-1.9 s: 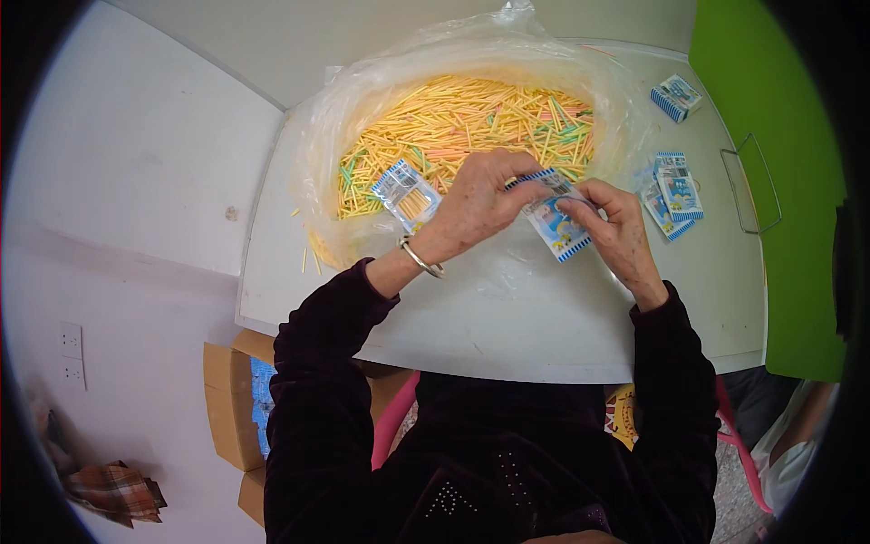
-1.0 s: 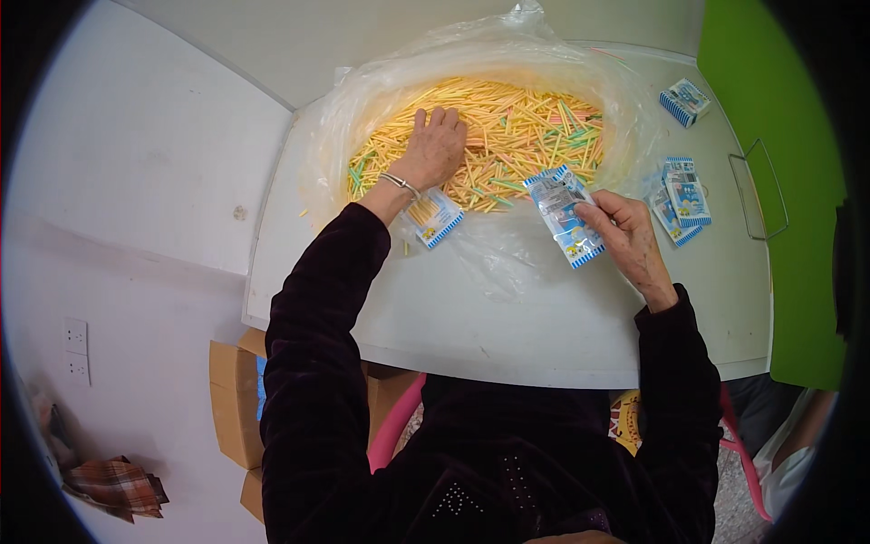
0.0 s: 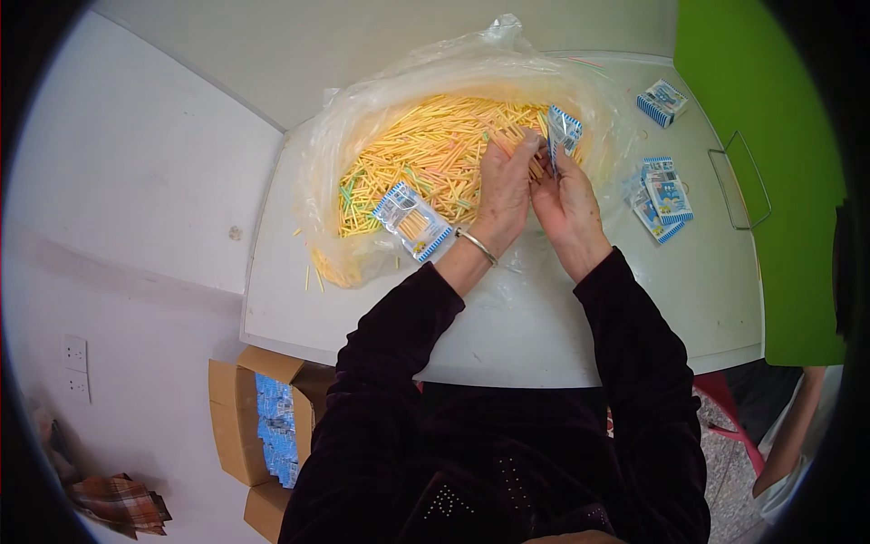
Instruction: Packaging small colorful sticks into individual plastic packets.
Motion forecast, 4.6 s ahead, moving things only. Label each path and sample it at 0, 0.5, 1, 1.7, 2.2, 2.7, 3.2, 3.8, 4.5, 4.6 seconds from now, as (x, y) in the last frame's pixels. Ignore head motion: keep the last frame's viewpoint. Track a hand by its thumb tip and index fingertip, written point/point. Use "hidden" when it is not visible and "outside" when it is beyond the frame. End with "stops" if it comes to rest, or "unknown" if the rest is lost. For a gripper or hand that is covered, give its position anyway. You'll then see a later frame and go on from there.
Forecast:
blue striped plastic packet: (561, 139) (552, 143) (555, 204) (562, 205) (558, 196) (558, 209) (512, 182) (404, 220) stops
blue striped plastic packet: (666, 189) (666, 189) (666, 189) (666, 189) (666, 189) (666, 189) (666, 189) (665, 185) (533, 212) (533, 220)
bunch of colorful sticks: (519, 147) (518, 150) (499, 116) (543, 168) (554, 198) (553, 213) (510, 188) (417, 226) stops
left hand: (530, 133)/(531, 132) (515, 128)/(528, 131) (495, 85)/(526, 105) (560, 165)/(556, 139) (554, 179)/(548, 152) (560, 194)/(557, 162) (511, 165)/(504, 137) (438, 180)/(427, 153) (530, 200)/(528, 195) (529, 205)/(530, 197)
right hand: (558, 143)/(539, 135) (562, 141)/(549, 135) (565, 195)/(555, 205) (570, 196)/(553, 197) (563, 199)/(548, 187) (554, 220)/(544, 217) (619, 172)/(614, 163) (674, 179)/(682, 180) (547, 204)/(549, 187) (546, 214)/(542, 208)

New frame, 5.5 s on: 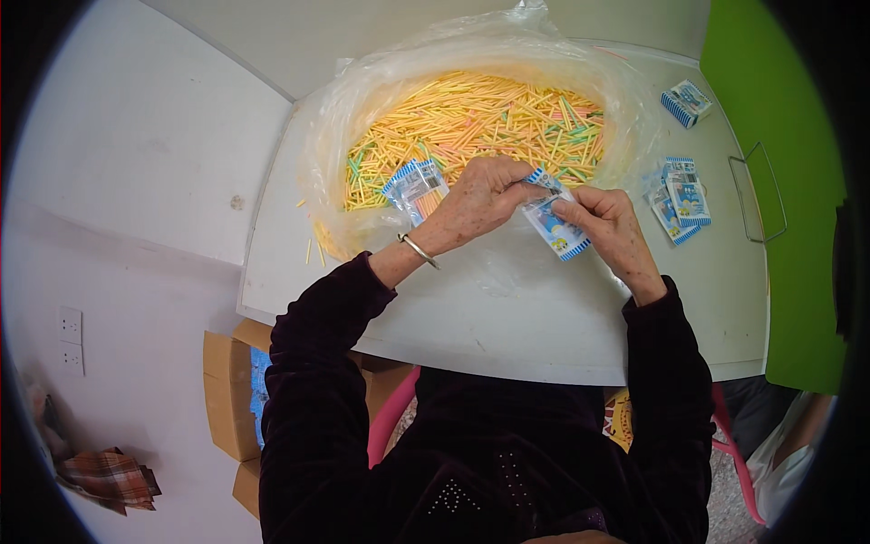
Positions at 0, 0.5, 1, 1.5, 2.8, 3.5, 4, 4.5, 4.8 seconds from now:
blue striped plastic packet: (556, 215) (570, 186) (582, 179) (593, 162) (559, 115) (567, 187) (572, 188) (577, 192) (579, 188)
bunch of colorful sticks: hidden hidden (442, 114) (465, 85) (512, 143) (525, 116) (518, 122) (534, 136) (534, 138)
left hand: (535, 195)/(541, 188) (453, 141)/(442, 123) (451, 129)/(454, 120) (469, 102)/(469, 103) (531, 137)/(541, 152) (538, 92)/(564, 123) (534, 100)/(565, 129) (551, 135)/(568, 152) (550, 136)/(563, 143)
right hand: (558, 207)/(555, 217) (578, 189)/(573, 202) (585, 182)/(577, 192) (593, 166)/(582, 181) (572, 116)/(561, 123) (573, 191)/(568, 204) (575, 193)/(566, 204) (575, 193)/(563, 200) (575, 191)/(558, 191)

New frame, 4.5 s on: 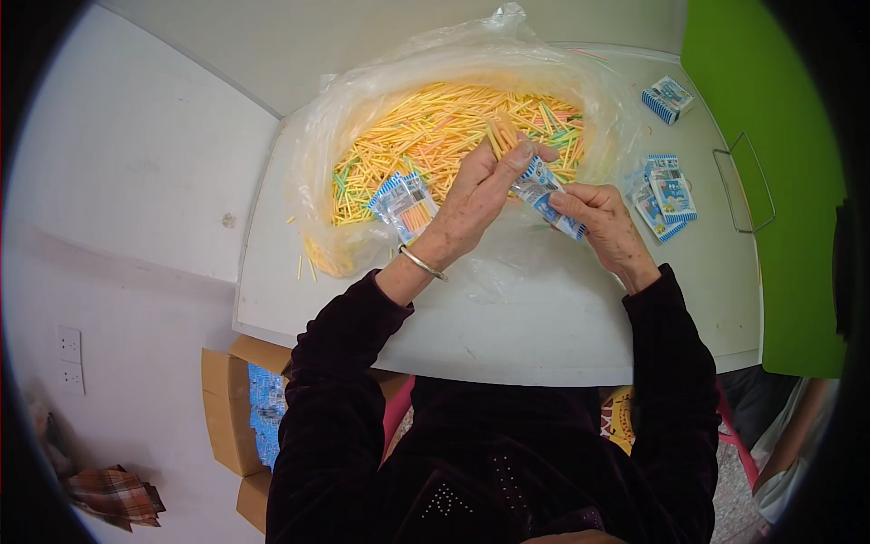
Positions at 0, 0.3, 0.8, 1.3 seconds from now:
blue striped plastic packet: (549, 197) (546, 194) (543, 191) (541, 181)
bunch of colorful sticks: (510, 144) (510, 146) (544, 193) (543, 190)
left hand: (526, 142)/(545, 157) (525, 142)/(540, 149) (539, 165)/(523, 130) (540, 164)/(527, 124)
right hand: (555, 197)/(544, 204) (554, 195)/(539, 196) (560, 185)/(540, 178) (555, 190)/(540, 179)

